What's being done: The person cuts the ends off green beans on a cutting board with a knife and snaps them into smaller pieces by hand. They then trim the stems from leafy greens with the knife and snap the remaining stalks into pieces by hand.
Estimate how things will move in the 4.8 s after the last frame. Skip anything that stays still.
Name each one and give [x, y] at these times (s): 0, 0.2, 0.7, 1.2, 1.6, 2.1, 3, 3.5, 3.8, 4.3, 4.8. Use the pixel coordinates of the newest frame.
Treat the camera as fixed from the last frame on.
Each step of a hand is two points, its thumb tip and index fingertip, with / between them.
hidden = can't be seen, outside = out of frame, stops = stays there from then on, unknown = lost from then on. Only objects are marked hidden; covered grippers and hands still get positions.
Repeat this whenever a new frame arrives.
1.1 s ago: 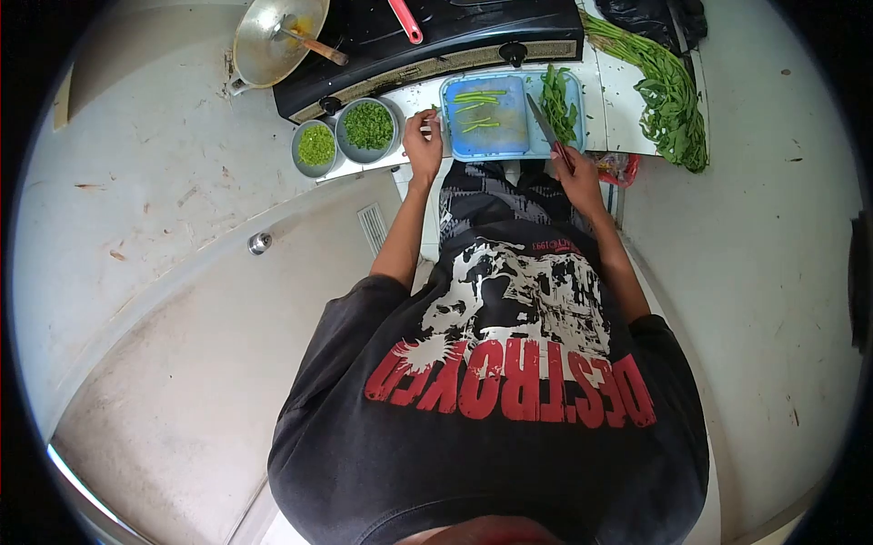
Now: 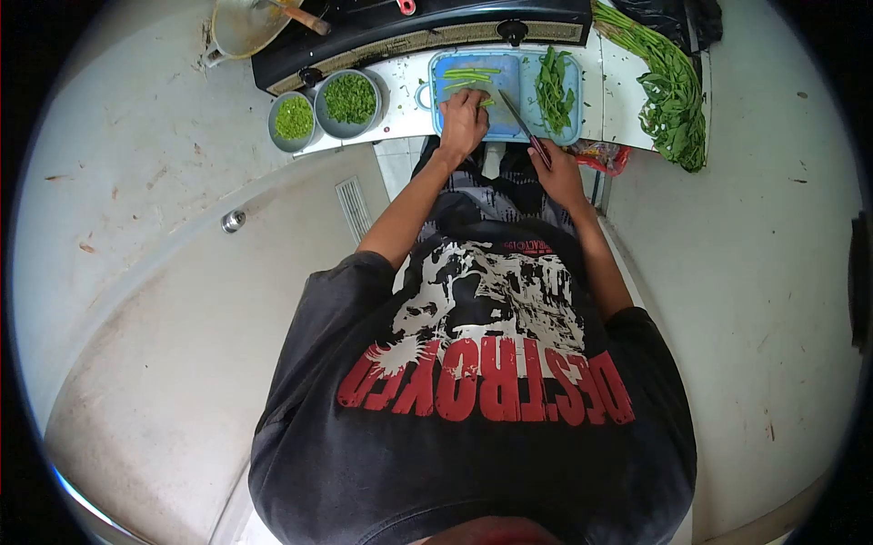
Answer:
kitchen knife with red handle: [527, 131] [520, 130] [513, 128] [510, 124] [506, 126] [501, 119] [503, 117] [502, 122] [502, 111] [493, 108] [506, 111]
left hand: [484, 108]/[486, 97] [483, 108]/[485, 101] [485, 107]/[484, 101] [483, 106]/[484, 101] [485, 106]/[484, 99] [483, 107]/[484, 101] [482, 105]/[482, 99] [481, 112]/[479, 107] [475, 101]/[475, 96] [472, 96]/[470, 93] [472, 97]/[468, 91]
right hand: [531, 149]/[536, 142] [527, 152]/[533, 143] [520, 151]/[527, 146] [518, 149]/[534, 154] [514, 151]/[531, 158] [508, 143]/[524, 146] [511, 139]/[527, 142] [513, 145]/[529, 147] [511, 134]/[528, 136] [499, 128]/[516, 132] [507, 134]/[517, 141]

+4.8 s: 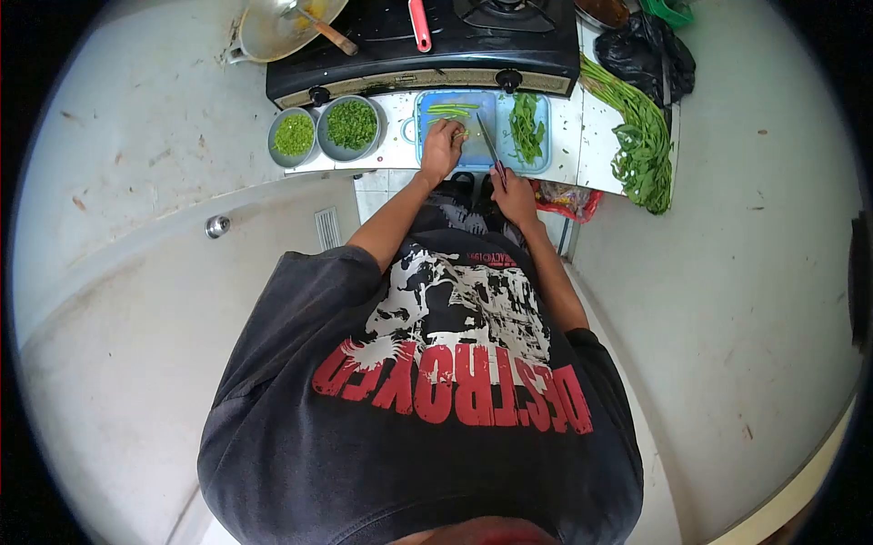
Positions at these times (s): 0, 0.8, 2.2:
kitchen knife with red handle: [492, 153] [478, 162] [478, 164]
right hand: [492, 173]/[499, 181] [475, 187]/[491, 194] [476, 187]/[489, 196]

